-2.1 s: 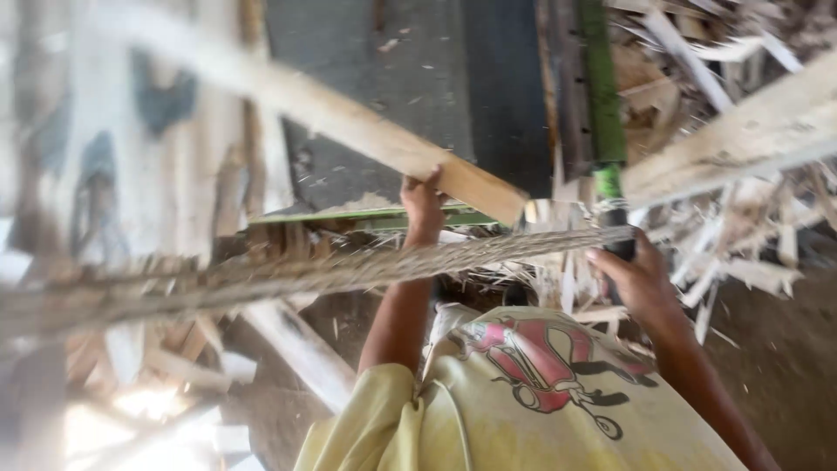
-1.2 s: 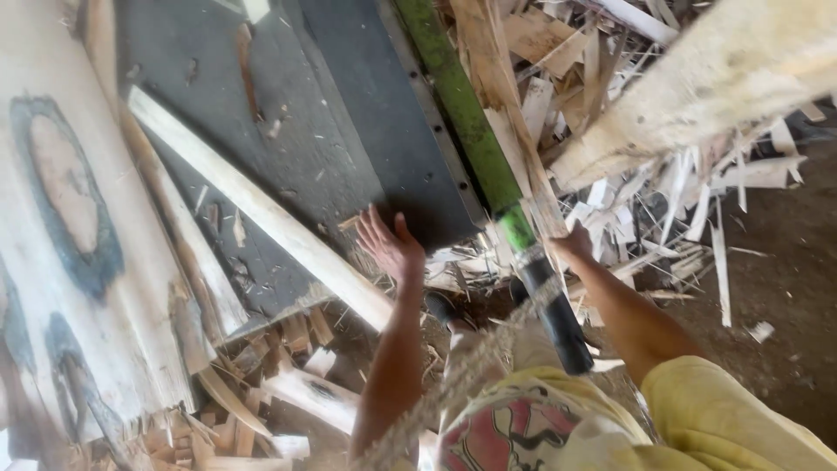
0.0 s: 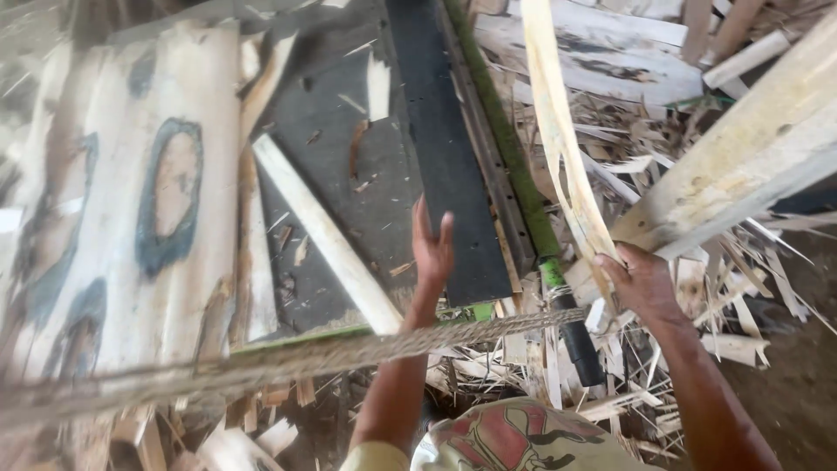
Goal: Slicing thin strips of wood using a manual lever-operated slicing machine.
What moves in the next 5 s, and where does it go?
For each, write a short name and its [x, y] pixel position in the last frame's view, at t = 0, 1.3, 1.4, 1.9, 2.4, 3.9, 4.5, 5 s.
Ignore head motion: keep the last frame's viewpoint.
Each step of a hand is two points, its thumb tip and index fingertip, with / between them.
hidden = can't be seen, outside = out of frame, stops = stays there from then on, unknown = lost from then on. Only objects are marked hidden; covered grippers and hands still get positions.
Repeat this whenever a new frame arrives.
tan wood strip with a split end: [562, 144] [264, 310] [276, 303] [346, 271] [420, 238] [455, 241] [403, 247] [428, 240]
green slicer blade lever with black handle: [507, 150] [507, 150] [507, 150] [520, 201] [523, 205] [540, 209] [527, 212] [532, 200]
left hand: [446, 219]/[419, 200] [227, 321]/[243, 298] [240, 314]/[259, 293] [336, 273]/[342, 270] [377, 267]/[378, 262] [404, 249]/[407, 249] [398, 248]/[399, 247] [422, 260]/[418, 249]
right hand: [599, 262]/[603, 255] [571, 253]/[586, 233] [575, 270]/[578, 255] [561, 340]/[570, 276] [561, 344]/[570, 275] [571, 344]/[584, 277] [561, 350]/[572, 320] [563, 344]/[574, 310]

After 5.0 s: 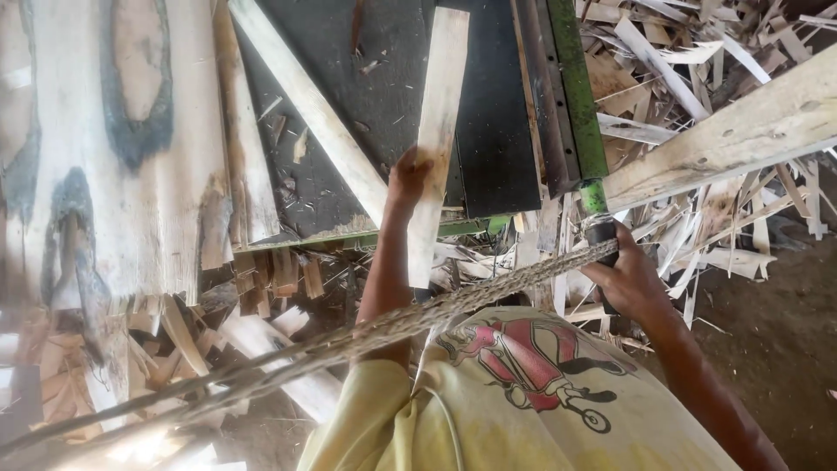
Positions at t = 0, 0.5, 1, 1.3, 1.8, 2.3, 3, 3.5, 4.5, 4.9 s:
long pale wood strip: [318, 120] [388, 186] [333, 116] [363, 140] [357, 127] [318, 102] [253, 156] hidden hidden hidden
tan wood strip with a split end: [438, 137] [323, 112] [327, 139] [338, 159] [339, 156] [309, 133] [325, 229] hidden hidden hidden
green slicer blade lever with black handle: [578, 94] [582, 87] [589, 86] [588, 87] [585, 71] [568, 41] hidden hidden hidden hidden
wide veneer sheet with a dark oval knot hole: [105, 137] [105, 137] [105, 137] [105, 137] [105, 137] [105, 137] [105, 137] [105, 137] [133, 180] [142, 173]
left hand: [429, 161]/[425, 148] [357, 140]/[325, 134] [412, 201]/[364, 191] [375, 214]/[368, 199] [384, 204]/[384, 208] [411, 217]/[400, 218] [345, 259]/[343, 248] outside [205, 290]/[165, 294] [201, 290]/[184, 289]
right hand: [583, 267]/[600, 231] [594, 261]/[604, 231] [603, 255]/[608, 226] [597, 254]/[604, 232] [592, 253]/[603, 232] [546, 245]/[539, 232] [455, 295]/[444, 269] [57, 436]/[43, 394] [311, 276]/[318, 252] [282, 267]/[301, 237]

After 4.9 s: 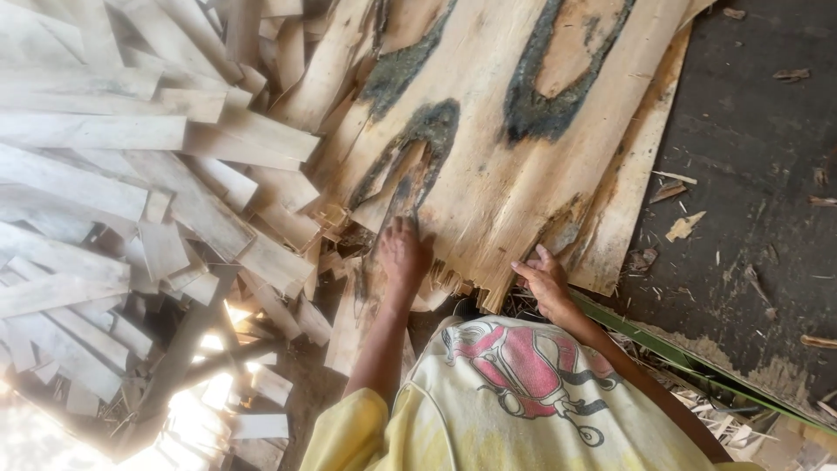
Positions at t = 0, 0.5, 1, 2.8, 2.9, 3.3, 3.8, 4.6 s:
wide veneer sheet with a dark oval knot hole: [504, 98] [539, 98] [574, 103] hidden [764, 169] [738, 164] [742, 176] [726, 149]
left hand: [431, 233]/[408, 217] [453, 222]/[451, 224] [426, 199]/[389, 180] [470, 122]/[439, 99] [469, 120]/[438, 97] [461, 125]/[427, 101] [461, 130]/[425, 116] [461, 122]/[423, 117]
right hand: [514, 262]/[539, 242] [592, 241]/[600, 237] [615, 253]/[630, 248] unknown

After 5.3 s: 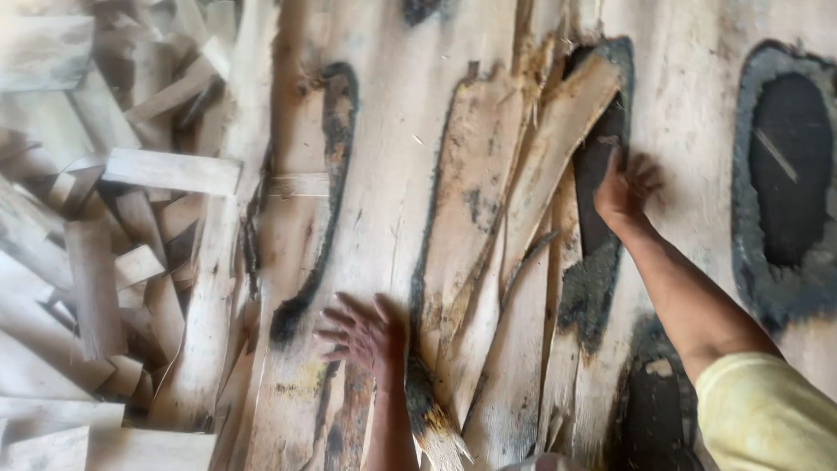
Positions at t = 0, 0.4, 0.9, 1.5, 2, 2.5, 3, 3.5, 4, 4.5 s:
wide veneer sheet with a dark oval knot hole: [706, 229] [689, 250] [648, 229] [706, 250] [751, 295] [653, 335] [678, 295] [743, 331] [758, 351] [683, 319]
left hand: [375, 295]/[329, 296] [368, 281]/[319, 285] [361, 262]/[307, 270] [576, 378]/[575, 365] [672, 404]/[669, 398] outside/[541, 441] outside/[568, 452] outside/[602, 469] outside/[646, 466] [650, 454]/[633, 445]
right hand: [602, 188]/[626, 149] [609, 270]/[638, 237] [732, 413]/[796, 420] [797, 420]/[826, 403] outside [804, 433]/[770, 399] [743, 384]/[745, 350] outside outside outside

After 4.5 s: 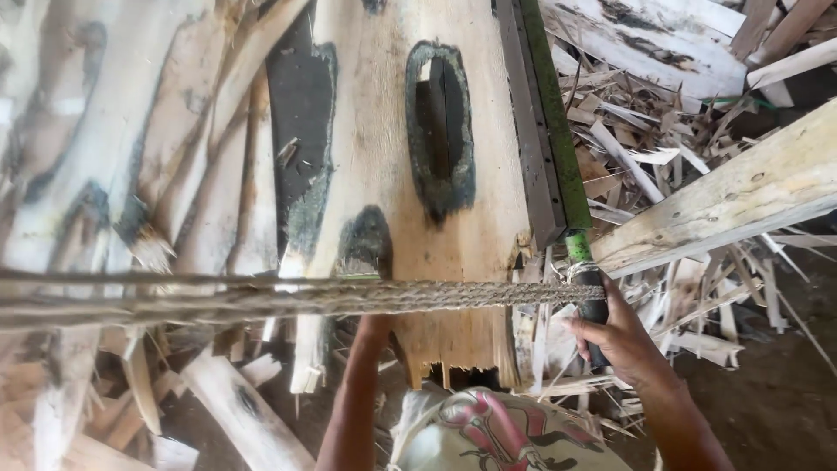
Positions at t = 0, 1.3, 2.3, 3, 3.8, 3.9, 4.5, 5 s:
green slicer blade lever with black handle: [555, 124] [534, 167] [583, 165] [586, 155] [571, 143] [573, 138] [578, 140] [580, 134]
wide veneer sheet with a dark oval knot hole: [412, 196] [398, 179] [396, 182] [390, 167] [391, 186] [390, 183] [422, 189] [439, 198]
left hand: [392, 293]/[396, 296] [391, 271]/[386, 257] [486, 208]/[471, 181] [441, 186]/[440, 182] [375, 286]/[354, 288] [367, 281]/[353, 285] [366, 273]/[360, 275] [391, 275]/[388, 273]
right hand: [566, 324]/[581, 275] [542, 335]/[566, 309] [583, 320]/[600, 293] [580, 325]/[596, 304] [582, 322]/[587, 294] [583, 319]/[587, 288] [587, 327]/[592, 296] [589, 318]/[597, 293]

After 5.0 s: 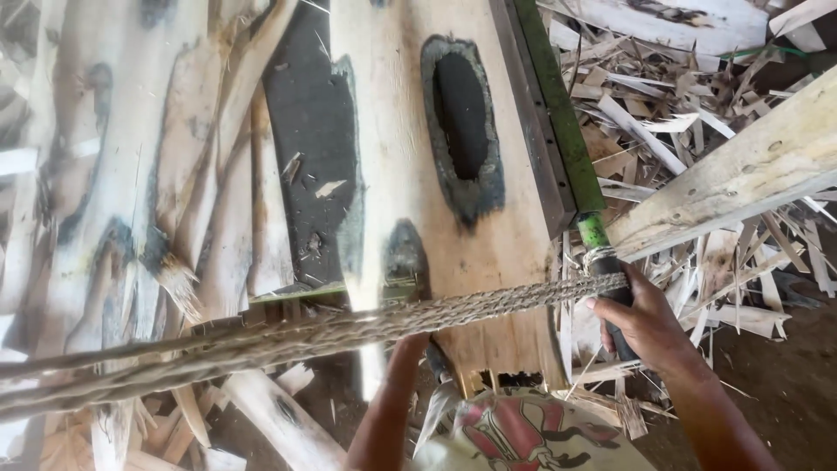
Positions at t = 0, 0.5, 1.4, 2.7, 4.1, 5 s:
green slicer blade lever with black handle: [558, 111] [530, 120] [561, 126] [509, 149] [526, 152] [526, 152]
wide veneer sheet with a dark oval knot hole: [432, 190] [406, 178] [426, 166] [404, 159] [401, 163] [352, 177]
long thin cream wood strip: hidden hidden hidden hidden [512, 121] [504, 67]
left hand: [396, 273]/[393, 271] [399, 275]/[397, 269] [440, 280]/[434, 278] [425, 238]/[419, 231] [414, 248]/[385, 249] [374, 182]/[351, 164]
right hand: [587, 300]/[595, 271] [555, 314]/[563, 268] [572, 313]/[589, 277] [546, 312]/[553, 283] [544, 248]/[539, 252] [580, 192]/[572, 164]

